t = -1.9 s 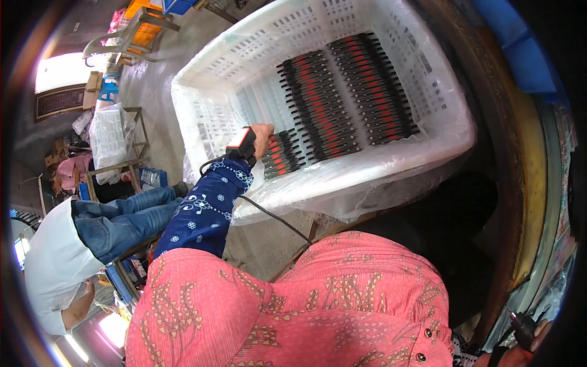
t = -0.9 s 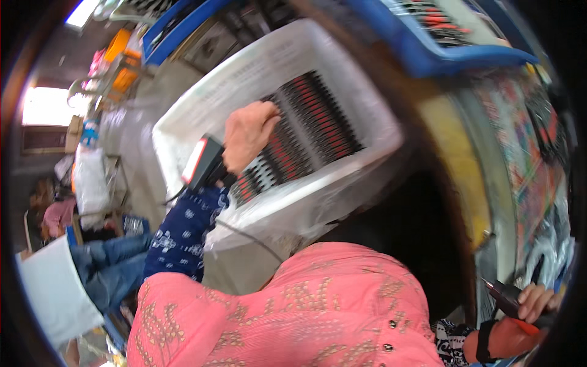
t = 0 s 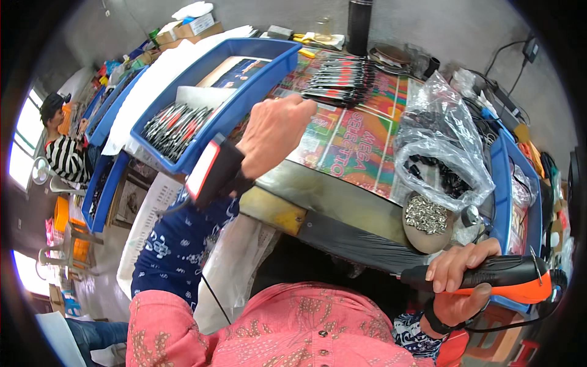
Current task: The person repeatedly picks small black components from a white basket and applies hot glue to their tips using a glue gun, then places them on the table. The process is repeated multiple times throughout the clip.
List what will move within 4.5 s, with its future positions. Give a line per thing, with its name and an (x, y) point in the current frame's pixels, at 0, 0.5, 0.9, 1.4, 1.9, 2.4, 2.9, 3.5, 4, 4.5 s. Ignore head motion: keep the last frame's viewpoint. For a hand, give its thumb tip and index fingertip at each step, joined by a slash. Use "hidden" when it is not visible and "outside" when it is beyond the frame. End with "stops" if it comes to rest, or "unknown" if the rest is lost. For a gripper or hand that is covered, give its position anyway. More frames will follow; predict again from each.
black and orange electric tool: (495, 277) (502, 271) (499, 266) (499, 269) (473, 278) (426, 283) (397, 266) (386, 263) (378, 262) (369, 254)
black and red drawing compass: (330, 101) (330, 101) (338, 102) (344, 98) (327, 235) (326, 266) (337, 252) stops
left hand: (304, 117)/(303, 114) (333, 99)/(334, 93) (336, 102)/(336, 94) (347, 107)/(343, 99) (330, 246)/(329, 235) (327, 260)/(330, 260) (331, 256)/(331, 262) stops
right hand: (491, 288)/(476, 255) (499, 282)/(482, 255) (495, 276)/(481, 250) (499, 282)/(486, 246) (477, 310)/(464, 245) (430, 339)/(408, 245) (403, 323)/(387, 227) (393, 317)/(379, 222) (377, 308)/(367, 219) (371, 302)/(363, 216)

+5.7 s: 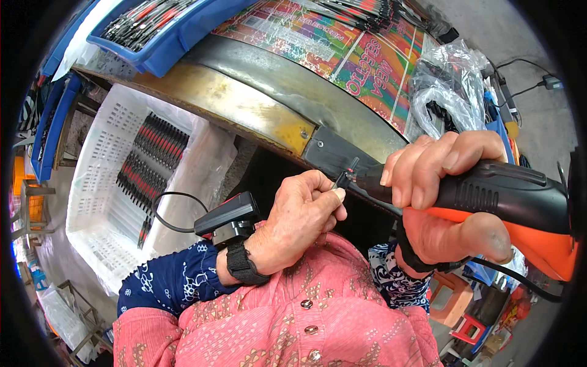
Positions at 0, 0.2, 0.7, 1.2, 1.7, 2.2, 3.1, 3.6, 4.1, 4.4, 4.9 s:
black and orange electric tool: (486, 202) (483, 196) (480, 164) (479, 159) (513, 219) (517, 240) (509, 224) (514, 231) (513, 242) (506, 233) (496, 219)
black and red drawing compass: (340, 183) (340, 182) (341, 183) (339, 183) (335, 185) (265, 55) hidden hidden (240, 45) stops
black and red drawing compass: hidden hidden hidden hidden hidden (348, 17) (355, 24) (377, 32) (347, 172) (338, 189) (341, 185)
left hand: (343, 191)/(339, 197) (343, 191)/(338, 197) (342, 189)/(338, 200) (341, 189)/(336, 200) (335, 192)/(328, 175) (261, 61)/(263, 51) (341, 26)/(342, 18) (370, 40)/(366, 27) (341, 179)/(336, 170) (336, 192)/(336, 192) (340, 189)/(337, 194)
right hand: (515, 260)/(451, 148) (519, 258)/(451, 147) (502, 200)/(426, 122) (501, 187)/(423, 115) (520, 277)/(493, 171) (487, 262)/(490, 196) (478, 236)/(488, 195) (484, 254)/(491, 198) (500, 301)/(496, 200) (500, 302)/(486, 191) (495, 293)/(472, 179)

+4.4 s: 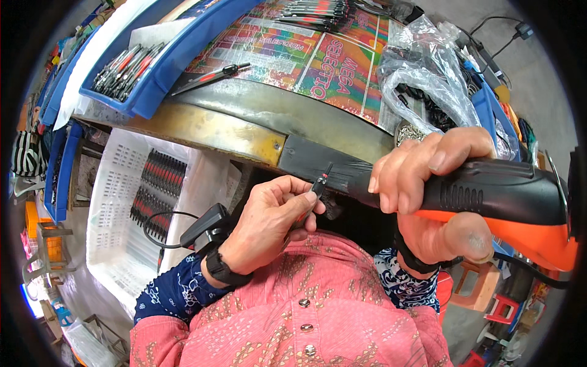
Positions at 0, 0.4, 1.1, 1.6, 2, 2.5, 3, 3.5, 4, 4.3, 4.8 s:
black and orange electric tool: (479, 197) (461, 183) (446, 176) (436, 170) (439, 167) (434, 169) (423, 159) (414, 142) (407, 133) (419, 137) (498, 211)
black and red drawing compass: (315, 191) (319, 187) (320, 187) (321, 186) (321, 185) (321, 186) (321, 185) (320, 185) (320, 185) (319, 185) (272, 145)
right hand: (488, 282)/(444, 155) (480, 272)/(423, 147) (464, 257)/(406, 145) (467, 242)/(397, 138) (447, 209)/(388, 125) (458, 236)/(392, 126) (450, 217)/(386, 121) (387, 175)/(369, 116) (375, 165)/(366, 114) (368, 168)/(364, 115) (496, 262)/(458, 154)

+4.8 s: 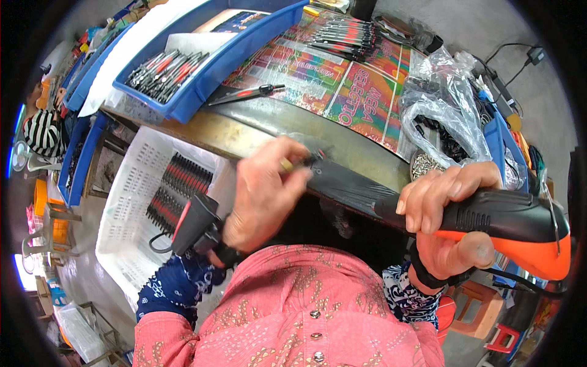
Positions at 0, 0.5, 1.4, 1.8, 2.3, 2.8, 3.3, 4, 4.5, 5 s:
black and orange electric tool: (491, 225) (503, 228) (502, 211) (500, 215) (511, 224) (490, 234) (465, 209) (452, 205) (440, 194) (446, 193)
black and red drawing compass: (303, 163) (266, 98) hidden hidden (251, 104) stops
black and red drawing compass: hidden (336, 57) (336, 57) (335, 57) (352, 115) (335, 207) (342, 207) (344, 207) stops
left hand: (301, 173)/(297, 157) (258, 102)/(261, 91) (341, 56)/(342, 49) (341, 54)/(339, 47) (363, 121)/(359, 116) (342, 212)/(342, 214) stops
right hand: (489, 264)/(461, 179) (445, 255)/(467, 194) (486, 223)/(471, 189) (458, 241)/(472, 192) (488, 243)/(472, 190) (485, 299)/(463, 201) (477, 275)/(437, 177) (467, 273)/(428, 178) (451, 224)/(410, 164) (454, 229)/(407, 150)

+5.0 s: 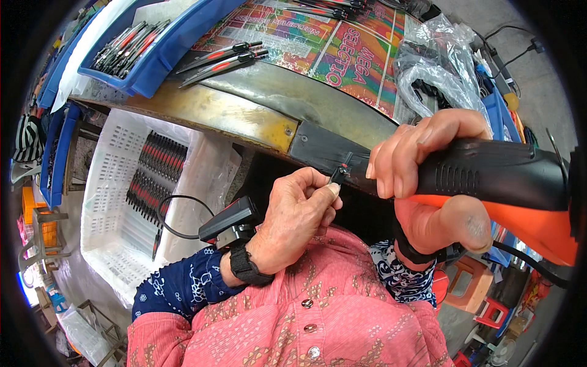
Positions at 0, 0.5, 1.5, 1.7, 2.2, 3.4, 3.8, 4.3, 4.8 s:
black and orange electric tool: (477, 179) (471, 179) (463, 157) (460, 152) (461, 152) (522, 216) (518, 207) (511, 198) (517, 212)
black and red drawing compass: (337, 178) (337, 178) (336, 178) (336, 178) (335, 179) (252, 60) (247, 62) (241, 65) (234, 67)
black and red drawing compass: hidden hidden hidden hidden hidden (316, 14) (316, 14) (327, 18) (356, 49)
left hand: (337, 185)/(335, 191) (339, 184)/(337, 191) (335, 184)/(334, 193) (337, 185)/(335, 193) (336, 184)/(334, 194) (248, 64)/(253, 51) (302, 17)/(306, 8) (321, 23)/(319, 16) (351, 58)/(345, 54)
right hand: (494, 234)/(419, 117) (494, 249)/(425, 123) (468, 204)/(408, 115) (436, 196)/(405, 114) (449, 189)/(403, 112) (479, 243)/(486, 171) (483, 230)/(487, 169) (470, 215)/(480, 166) (471, 252)/(493, 174)

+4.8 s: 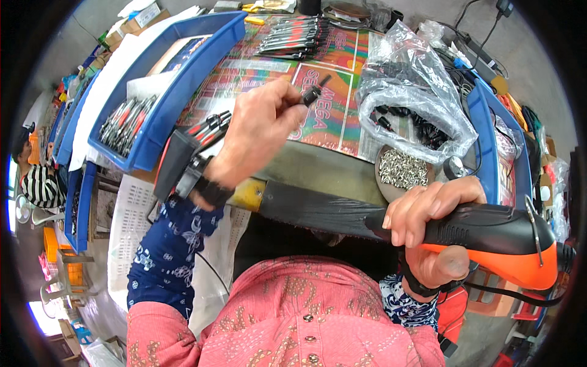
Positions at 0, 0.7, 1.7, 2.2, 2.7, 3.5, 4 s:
black and orange electric tool: (482, 239) (426, 272) (381, 254) (361, 252) (348, 244) (333, 248) (322, 241)
black and red drawing compass: (305, 99) (302, 229) (305, 226) stops
left hand: (301, 109)/(296, 107) (302, 233)/(301, 236) (306, 232)/(307, 239) stops
right hand: (418, 292)/(445, 201) (422, 355)/(396, 229) (396, 335)/(357, 216) (365, 333)/(342, 205) (334, 306)/(334, 190) (316, 328)/(325, 187) (298, 314)/(321, 186)

